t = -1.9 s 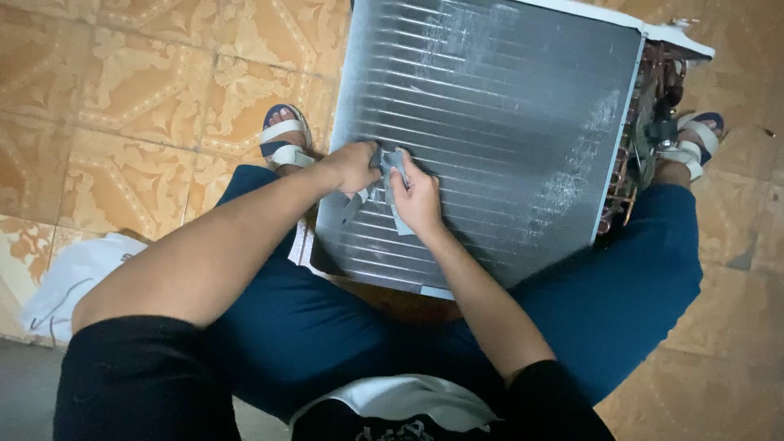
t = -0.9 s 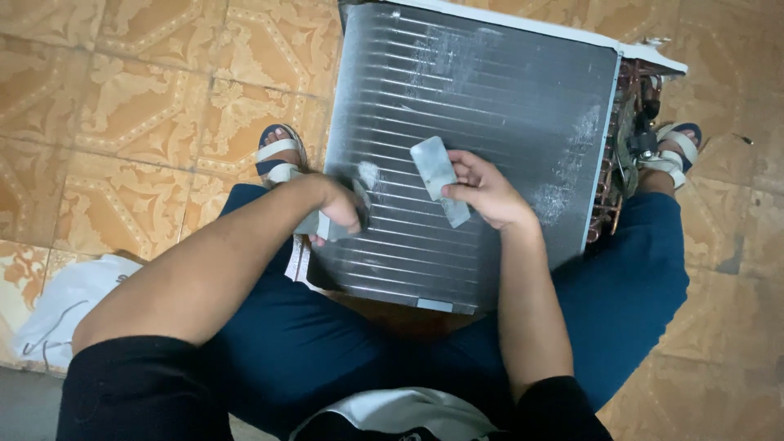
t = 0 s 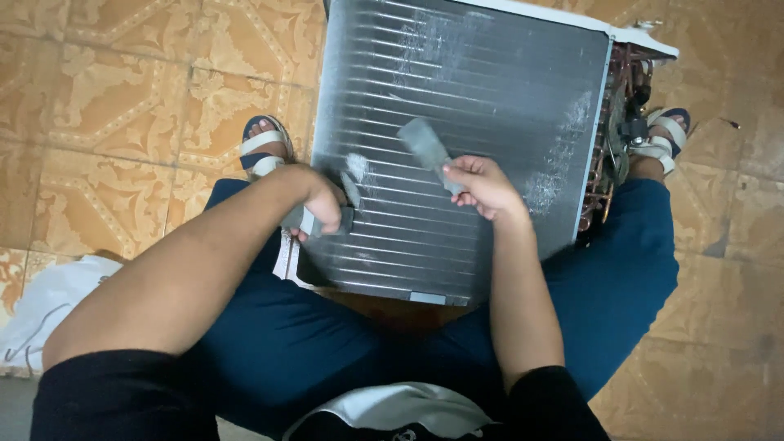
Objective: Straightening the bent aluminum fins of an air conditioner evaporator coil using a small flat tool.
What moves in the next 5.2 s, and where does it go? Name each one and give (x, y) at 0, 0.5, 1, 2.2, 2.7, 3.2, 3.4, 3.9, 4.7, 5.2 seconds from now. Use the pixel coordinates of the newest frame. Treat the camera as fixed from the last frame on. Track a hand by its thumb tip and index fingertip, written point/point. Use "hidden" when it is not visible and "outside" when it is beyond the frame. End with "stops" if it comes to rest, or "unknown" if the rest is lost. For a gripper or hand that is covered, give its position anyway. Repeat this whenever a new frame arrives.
light gray flat metal strip: (432, 156) (436, 136) (420, 147) (408, 153) (408, 175) (415, 168) stops
dark gray metal scraper: (316, 220) (314, 217) (310, 218) (301, 213) (305, 211) (309, 211) (308, 211) (304, 210) (301, 210) hidden
left hand: (317, 231)/(328, 214) (316, 226)/(316, 227) (312, 226)/(317, 225) (320, 217)/(318, 214) (333, 218)/(322, 202) (319, 229)/(320, 205) (310, 231)/(311, 213) (307, 226)/(317, 204) (301, 224)/(301, 210) (306, 225)/(306, 210)
right hand: (447, 169)/(450, 172) (446, 172)/(453, 156) (439, 172)/(446, 166) (432, 178)/(434, 169) (431, 188)/(431, 183) (438, 183)/(443, 178) stops

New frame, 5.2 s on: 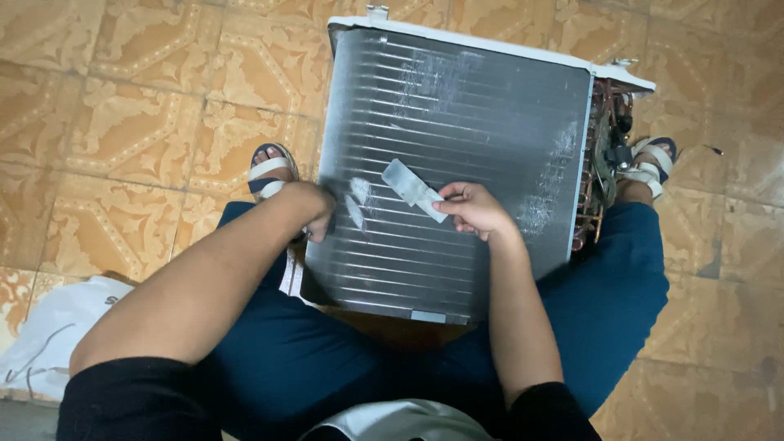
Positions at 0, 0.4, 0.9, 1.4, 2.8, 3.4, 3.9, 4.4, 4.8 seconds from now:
light gray flat metal strip: (416, 190) (413, 186) (415, 188) (414, 189) (403, 197) (387, 200) stops
left hand: (308, 243)/(308, 229) (304, 242)/(301, 230) (303, 238)/(301, 227) (304, 240)/(303, 229) (342, 200)/(342, 184) (352, 198)/(344, 185) (351, 199)/(345, 186) (353, 202)/(345, 189) (357, 205)/(348, 187)
right hand: (436, 206)/(441, 197) (435, 200)/(440, 193) (434, 200)/(440, 197) (432, 200)/(439, 196) (402, 211)/(409, 190) (383, 201)/(390, 198) stops

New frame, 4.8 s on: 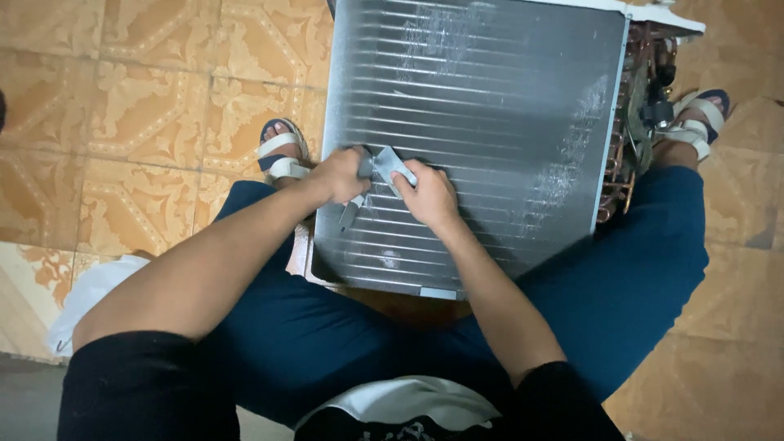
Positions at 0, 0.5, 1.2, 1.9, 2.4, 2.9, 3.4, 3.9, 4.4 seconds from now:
light gray flat metal strip: (403, 175) (403, 173) (405, 174) (402, 174) (402, 180) (393, 196) stops
right hand: (397, 176)/(400, 171) (396, 176)/(398, 171) (396, 176)/(400, 170) (397, 177)/(398, 172) (397, 180)/(399, 178) (377, 189)/(377, 177) (387, 186)/(376, 173) stops

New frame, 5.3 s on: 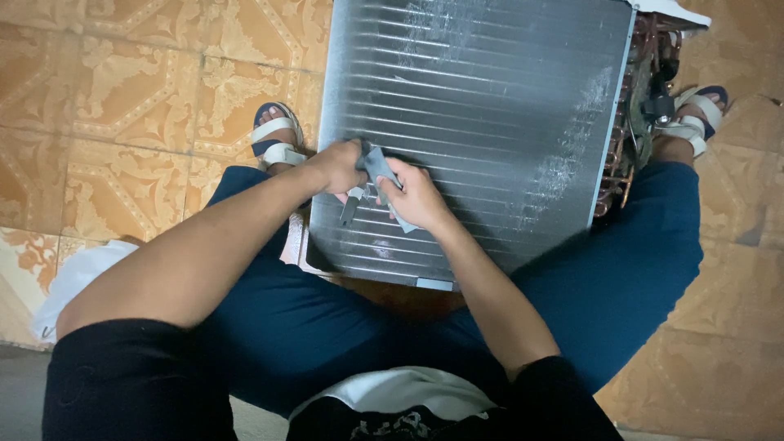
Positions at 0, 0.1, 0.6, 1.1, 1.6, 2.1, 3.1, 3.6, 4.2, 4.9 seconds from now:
light gray flat metal strip: (391, 187) (399, 185) (394, 189) (394, 190) (396, 191) (395, 192) (408, 169) (412, 169) (407, 169) (399, 171)
left hand: (365, 176)/(359, 164) (369, 185)/(360, 169) (366, 177)/(358, 160) (366, 180)/(357, 156) (364, 178)/(355, 150) (369, 190)/(358, 154) (367, 178)/(360, 155) (368, 178)/(368, 152) (365, 165)/(359, 142) (364, 170)/(358, 150)
right hand: (384, 181)/(371, 170) (390, 176)/(379, 164) (387, 183)/(377, 175) (385, 183)/(376, 173) (386, 184)/(377, 175) (388, 184)/(378, 175) (402, 168)/(408, 150) (395, 173)/(411, 150) (399, 160)/(413, 142) (392, 165)/(402, 145)

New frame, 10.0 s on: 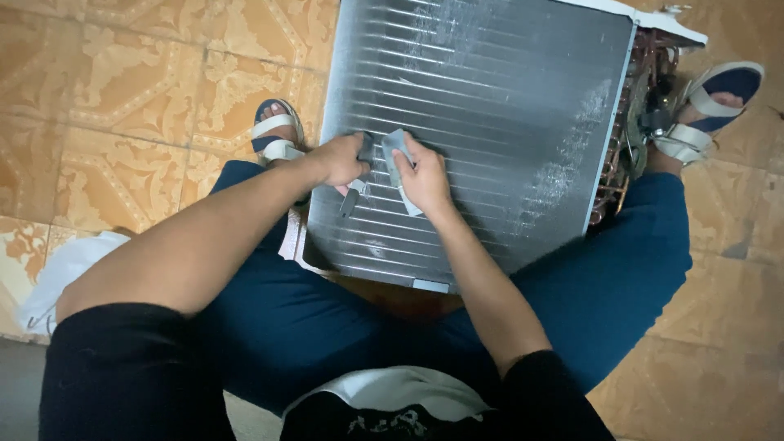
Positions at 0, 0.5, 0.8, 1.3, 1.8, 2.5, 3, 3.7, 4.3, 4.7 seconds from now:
right hand: (395, 154)/(402, 137) (392, 158)/(396, 140) (391, 159)/(395, 143) (388, 160)/(392, 142) (391, 164)/(395, 146) (390, 166)/(394, 148) (386, 168)/(389, 150) (389, 160)/(395, 141) (385, 162)/(392, 143) (386, 165)/(388, 144)

